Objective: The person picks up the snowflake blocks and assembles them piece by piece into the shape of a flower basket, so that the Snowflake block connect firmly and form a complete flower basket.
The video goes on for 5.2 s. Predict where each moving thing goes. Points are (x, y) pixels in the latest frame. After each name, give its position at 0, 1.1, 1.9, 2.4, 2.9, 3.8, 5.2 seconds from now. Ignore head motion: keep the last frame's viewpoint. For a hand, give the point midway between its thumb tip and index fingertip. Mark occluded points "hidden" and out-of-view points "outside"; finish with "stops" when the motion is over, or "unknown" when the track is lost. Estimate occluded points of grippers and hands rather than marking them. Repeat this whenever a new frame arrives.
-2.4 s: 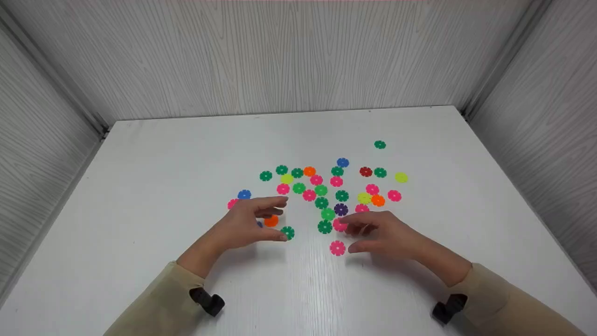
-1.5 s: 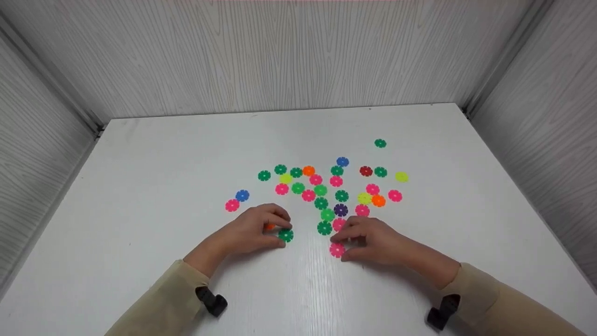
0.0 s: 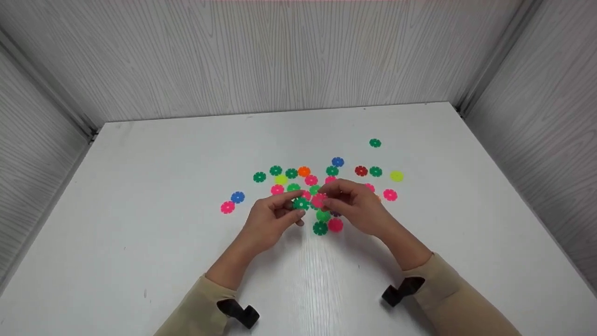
pink snowflake block: (319, 201) (314, 207) hidden hidden (306, 197) (309, 201) (290, 188)
pink snowflake block: (335, 225) (335, 225) (335, 225) (329, 213) (316, 205) (316, 207) (300, 190)
right hand: (317, 196) (311, 201) (331, 217) (325, 209) (316, 202) (315, 203) (313, 225)

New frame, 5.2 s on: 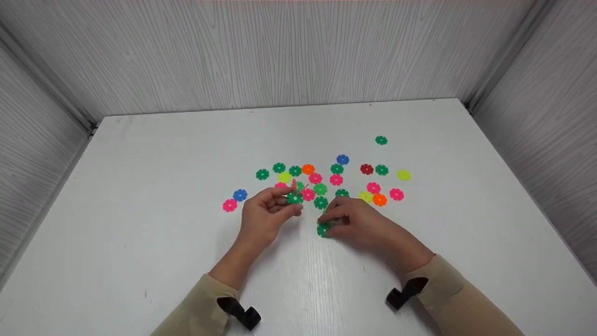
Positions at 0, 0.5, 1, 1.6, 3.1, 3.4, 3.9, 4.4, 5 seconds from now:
dark green snowflake block: (295, 199) (298, 202) (305, 207) (313, 211) (297, 199) (298, 200) (304, 204) (315, 212) (314, 215)
pink snowflake block: (294, 187) (298, 190) (303, 194) (309, 200) (287, 190) (287, 191) (290, 203) (303, 213) (304, 216)
pink snowflake block: (305, 189) (308, 193) (312, 196) (316, 199) (298, 187) (299, 188) (298, 194) (304, 206) (302, 210)
dark green snowflake block: (324, 229) (323, 216) (318, 207) (324, 206) hidden hidden hidden hidden hidden
left hand: (294, 193) (297, 196) (305, 202) (310, 208) (291, 187) (292, 188) (298, 201) (309, 208) (309, 211)
right hand: (317, 225) (321, 211) (318, 203) (321, 201) (326, 209) (325, 211) (322, 208) stops

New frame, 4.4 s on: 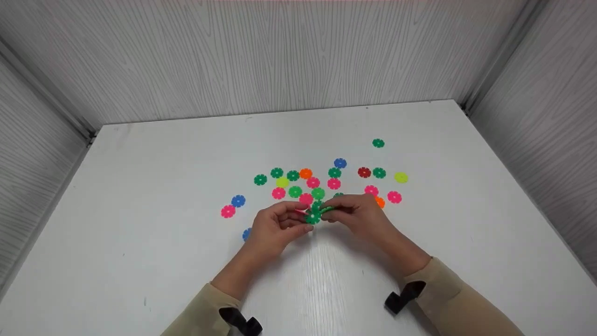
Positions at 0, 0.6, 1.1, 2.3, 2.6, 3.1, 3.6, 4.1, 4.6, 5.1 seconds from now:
pink snowflake block: (300, 217) (301, 220) (302, 223) (291, 220) (290, 220) (289, 220) (293, 225) (297, 229) stops
pink snowflake block: (301, 211) (300, 215) (302, 213) (294, 210) (292, 209) (290, 210) (294, 215) (296, 219) stops
light green snowflake block: (326, 210) (324, 214) (325, 212) hidden hidden (308, 206) (310, 209) (311, 213) stops
purple snowflake block: (341, 213) (341, 213) (341, 213) (341, 213) (342, 213) (341, 211) (319, 215) (320, 218) stops
right hand: (316, 208) (318, 210) (320, 208) (338, 202) (336, 208) (334, 209) (317, 209) (318, 212) (317, 214) (315, 217)

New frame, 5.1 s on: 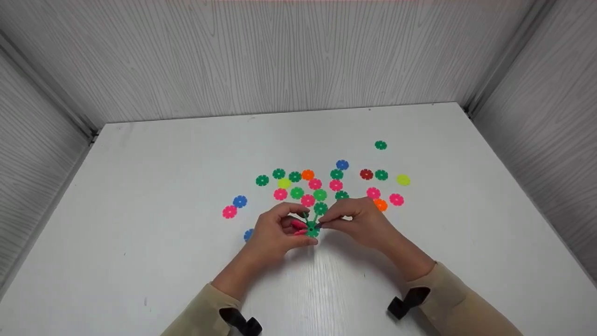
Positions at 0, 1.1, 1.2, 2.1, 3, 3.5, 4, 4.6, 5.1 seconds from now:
dark green snowflake block: (312, 229) (297, 214) (298, 214) (306, 220) (309, 220) (310, 220) (315, 216) (288, 196) (281, 194)
pink snowflake block: (299, 232) (285, 219) (285, 219) (293, 224) (299, 227) (305, 228) (310, 228) (283, 208) (276, 206)
pink snowflake block: (298, 224) (284, 211) (285, 211) (292, 217) (295, 219) (296, 221) (304, 222) (278, 200) (271, 199)
dark green snowflake block: (305, 217) (290, 203) (291, 204) (297, 209) (298, 212) (300, 212) (301, 212) (272, 192) (266, 191)
light green snowflake block: (315, 217) (301, 203) (301, 203) (308, 207) (307, 208) (307, 209) (308, 206) (280, 187) (273, 185)
purple snowflake block: (322, 224) (308, 208) (309, 208) (315, 213) (316, 210) (317, 210) (317, 205) (288, 184) (282, 184)
dark green snowflake block: (321, 208) (323, 214) (324, 217) (324, 218) (320, 218) (320, 218) (326, 210) (298, 191) (290, 188)
left hand: (309, 220) (293, 204) (294, 205) (302, 212) (302, 216) (305, 212) (303, 209) (274, 191) (265, 186)
right hand: (317, 218) (316, 210) (316, 213) (314, 215) (314, 212) (314, 212) (321, 205) (319, 197) (302, 194)

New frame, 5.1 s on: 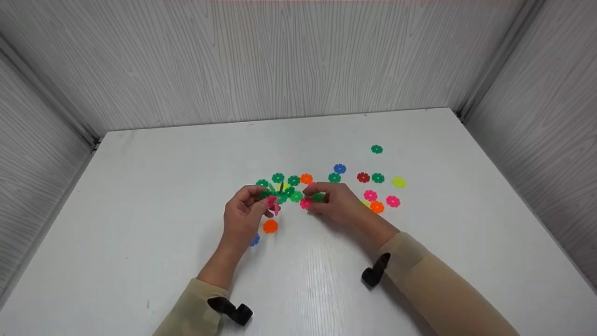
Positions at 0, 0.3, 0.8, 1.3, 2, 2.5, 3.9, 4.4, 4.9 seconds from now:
dark green snowflake block: (281, 197) (281, 197) (290, 200) (307, 208) (307, 214) (296, 203) (294, 204) (300, 206) (301, 206)
pink snowflake block: (276, 209) (278, 209) (289, 212) (310, 221) (312, 226) (302, 214) (300, 215) (305, 217) (307, 217)
pink snowflake block: (271, 202) (271, 202) (283, 206) (290, 214) (301, 226) (291, 215) (290, 215) (293, 218) (296, 218)
dark green snowflake block: (266, 194) (266, 194) (276, 200) (296, 211) (296, 216) (284, 206) (283, 206) (288, 209) (290, 209)
light green snowflake block: (272, 189) (273, 189) (280, 192) (296, 201) (295, 209) (285, 199) (283, 199) (289, 201) (290, 201)
purple snowflake block: (282, 187) (282, 187) (290, 190) (304, 196) (302, 203) (292, 192) (289, 193) (294, 195) (296, 195)
dark green snowflake block: (289, 191) (290, 192) (298, 194) (313, 198) (312, 204) (300, 193) (299, 194) (303, 195) (305, 195)
pink snowflake block: (306, 203) (306, 211) (316, 208) (320, 204) (317, 210) (307, 199) (305, 199) (311, 201) (311, 201)
dark green snowflake block: hidden hidden hidden hidden hidden hidden (344, 205) (327, 204) (314, 207)
left hand: (265, 190) (266, 190) (279, 196) (298, 211) (301, 214) (290, 203) (287, 203) (292, 205) (294, 206)
right hand: (301, 197) (299, 203) (309, 207) (311, 202) (311, 207) (319, 196) (334, 203) (319, 203) (309, 205)

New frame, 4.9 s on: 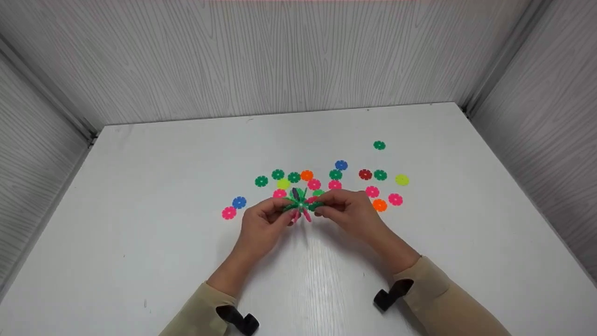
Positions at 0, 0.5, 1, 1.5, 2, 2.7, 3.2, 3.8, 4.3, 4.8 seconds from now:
dark green snowflake block: (301, 204) (303, 207) (304, 205) (304, 206) (301, 211) (251, 195) (219, 200) (231, 201) (262, 213) (290, 228)
pink snowflake block: (307, 216) (312, 218) (313, 215) (313, 215) (310, 220) (262, 204) (229, 209) (240, 212) (263, 226) (287, 241)
pink snowflake block: (296, 217) (301, 220) (302, 218) (304, 219) (300, 225) (251, 208) (217, 214) (227, 214) (253, 223) hidden
dark green snowflake block: (290, 207) (293, 213) (295, 211) (296, 212) (274, 209) (241, 205) (207, 209) hidden hidden hidden
light green snowflake block: (290, 199) (291, 205) (292, 203) (291, 205) hidden hidden hidden hidden (252, 202) (281, 216)
purple snowflake block: (296, 193) (296, 198) (298, 196) (296, 196) (293, 203) (244, 185) (211, 189) (224, 190) (261, 199) (291, 213)
dark green snowflake block: (305, 193) (305, 195) (306, 194) (305, 194) (302, 199) (253, 182) (221, 186) (233, 187) (270, 203) (300, 219)
pink snowflake block: (312, 200) (313, 201) (314, 199) (313, 198) (311, 204) (263, 185) (230, 191) (242, 193) (275, 213) (301, 229)
dark green snowflake block: (314, 205) (316, 208) (317, 206) (317, 206) (314, 211) (265, 194) (233, 200) (245, 202) (272, 221) (297, 238)
orange snowflake block: hidden hidden hidden hidden hidden (269, 224) (269, 224) (278, 230) (307, 209) (305, 202)
left hand: (294, 205) (298, 210) (294, 205) (291, 196) (291, 197) (240, 178) (206, 181) (220, 183) (258, 191) (291, 210)
right hand: (309, 203) (309, 206) (309, 203) (310, 203) (307, 209) (302, 203) (266, 215) (270, 227) (299, 203) (302, 195)

